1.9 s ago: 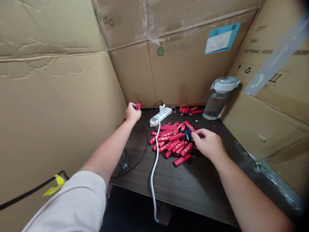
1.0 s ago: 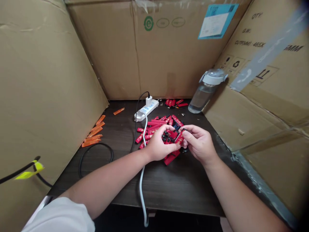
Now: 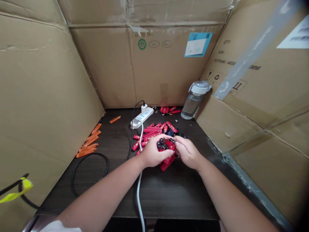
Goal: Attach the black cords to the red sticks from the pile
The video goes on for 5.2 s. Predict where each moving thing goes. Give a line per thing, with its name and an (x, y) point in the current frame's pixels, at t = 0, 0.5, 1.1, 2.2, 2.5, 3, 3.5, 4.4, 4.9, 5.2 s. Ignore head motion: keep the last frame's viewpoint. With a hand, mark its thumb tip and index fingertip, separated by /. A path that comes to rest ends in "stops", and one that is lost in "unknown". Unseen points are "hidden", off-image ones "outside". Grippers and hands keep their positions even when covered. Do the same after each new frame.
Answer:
bunch of small black parts: (162, 144) (163, 143) (156, 138) (159, 138) (160, 142) (157, 140) (160, 148) (162, 142) (150, 131) (153, 134)
red stick: (171, 146) (172, 144) (168, 146) (171, 149) (171, 156) (169, 144) (170, 142) (169, 142) hidden hidden
left hand: (173, 151)/(173, 140) (174, 149)/(174, 140) (172, 142)/(166, 135) (175, 147)/(168, 139) (174, 152)/(168, 144) (170, 143)/(165, 137) (169, 145)/(171, 140) (165, 144)/(169, 137) (162, 133)/(157, 129) (164, 136)/(160, 131)
right hand: (174, 142)/(176, 150) (175, 139)/(177, 146) (173, 136)/(174, 141) (176, 134)/(172, 136) (185, 128)/(182, 130) (175, 136)/(172, 135) (173, 143)/(175, 143) (174, 134)/(176, 139) (174, 131)/(174, 133) (172, 133)/(172, 132)

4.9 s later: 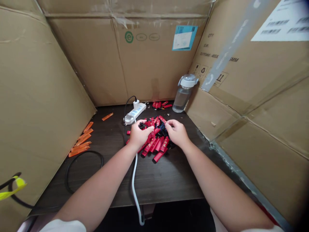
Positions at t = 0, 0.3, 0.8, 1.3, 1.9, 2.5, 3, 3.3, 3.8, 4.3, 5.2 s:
bunch of small black parts: (142, 126) (145, 128) (147, 130) (126, 120) (146, 128) (152, 135) (148, 132) (157, 137) (151, 134) (154, 138) (150, 134)
red stick: hidden hidden (156, 128) (135, 124) (153, 133) (160, 136) (165, 134) (161, 137) (158, 137) (160, 142) (159, 141)
left hand: (154, 126)/(149, 123) (156, 129)/(152, 124) (158, 131)/(155, 125) (138, 123)/(134, 119) (151, 129)/(151, 124) (162, 142)/(163, 128) (158, 137)/(156, 130) (164, 141)/(161, 136) (161, 137)/(158, 134) (165, 146)/(160, 139) (163, 141)/(160, 135)
right hand: (165, 124)/(166, 125) (163, 125)/(164, 125) (160, 129)/(160, 130) (160, 127)/(161, 130) (160, 128)/(160, 131) (161, 130)/(158, 130) (167, 121)/(168, 126) (159, 129)/(162, 132) (159, 132)/(160, 137) (159, 140)/(161, 143) (162, 134)/(163, 139)

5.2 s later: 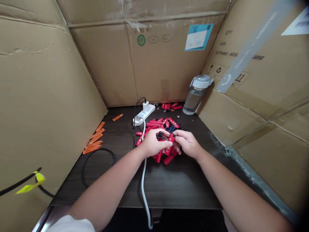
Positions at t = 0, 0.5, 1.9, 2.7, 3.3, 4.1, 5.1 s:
bunch of small black parts: (160, 136) (163, 138) (154, 131) (159, 137) (159, 137) (162, 142) (148, 126)
red stick: (170, 144) (171, 144) (164, 136) (168, 150) (171, 141) (171, 140) (159, 131)
left hand: (174, 144)/(171, 138) (173, 145)/(173, 140) (168, 133)/(163, 129) (172, 147)/(169, 144) (173, 143)/(170, 138) (170, 143)/(174, 142) (159, 126)/(156, 125)
right hand: (173, 137)/(173, 142) (174, 136)/(174, 142) (173, 131)/(175, 137) (173, 138)/(169, 138) (174, 140)/(174, 138) (175, 141)/(178, 142) (178, 124)/(178, 125)

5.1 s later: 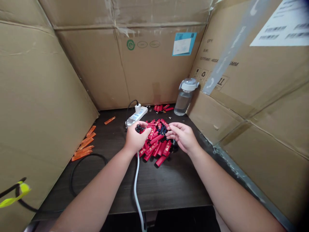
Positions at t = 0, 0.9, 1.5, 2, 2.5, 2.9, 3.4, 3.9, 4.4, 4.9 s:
bunch of small black parts: (140, 129) (145, 133) (151, 139) (153, 140) (154, 141) (157, 141) (147, 135) (151, 138) stops
red stick: hidden (157, 137) (161, 144) (163, 145) (164, 144) (166, 141) (158, 143) (161, 149) stops
left hand: (151, 129)/(148, 127) (158, 132)/(150, 133) (164, 141)/(160, 137) (166, 144)/(164, 136) (166, 145)/(166, 137) (168, 144)/(168, 137) (162, 138)/(158, 132) (164, 147)/(163, 143) (165, 147)/(163, 142) (164, 150)/(163, 147)
right hand: (168, 126)/(169, 127) (159, 139)/(160, 136) (163, 137)/(164, 144) (167, 137)/(166, 141) (168, 137)/(169, 145) (169, 137)/(172, 142) (166, 133)/(167, 137) (164, 137)/(160, 140) (166, 137)/(162, 139) (168, 142)/(161, 144)

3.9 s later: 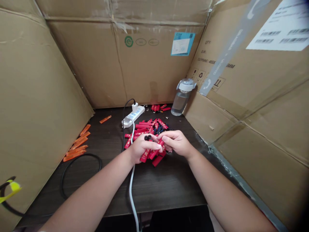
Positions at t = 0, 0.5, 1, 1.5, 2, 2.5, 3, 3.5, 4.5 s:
bunch of small black parts: (148, 138) (148, 137) (149, 139) (150, 140) (150, 139) (148, 139) (149, 142) (151, 145) (146, 134)
red stick: (158, 149) (158, 148) (158, 149) (159, 151) (159, 146) (158, 145) (158, 147) (158, 146) (153, 138)
left hand: (161, 147)/(160, 143) (162, 147)/(159, 141) (161, 150)/(159, 147) (165, 156)/(162, 150) (166, 145)/(159, 140) (162, 142)/(159, 137) (159, 144)/(160, 141) (157, 145)/(162, 145) (151, 134)/(152, 129)
right hand: (161, 137)/(156, 140) (163, 136)/(159, 139) (165, 142)/(158, 144) (170, 137)/(164, 139) (163, 132)/(159, 131) (161, 142)/(158, 140) (161, 144)/(161, 145) (160, 148)/(163, 150) (164, 124)/(166, 126)

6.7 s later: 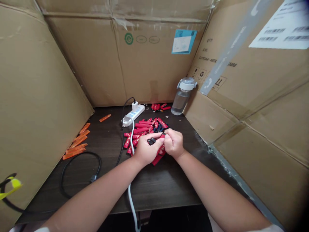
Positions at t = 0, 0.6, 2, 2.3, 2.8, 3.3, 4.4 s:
bunch of small black parts: (152, 141) (151, 140) (149, 139) (145, 135) (146, 139) (147, 140) (143, 133)
red stick: (162, 141) (161, 141) (159, 146) (154, 142) (157, 143) (158, 142) (152, 139)
left hand: (164, 138)/(165, 134) (162, 135)/(163, 134) (164, 141)/(162, 138) (158, 133)/(156, 130) (157, 135)/(158, 131) (159, 137)/(160, 133) (149, 131)/(151, 128)
right hand: (165, 136)/(165, 141) (166, 131)/(165, 137) (163, 128)/(161, 128) (163, 130)/(161, 129) (160, 137)/(159, 135) (160, 138)/(162, 139) (165, 124)/(167, 126)

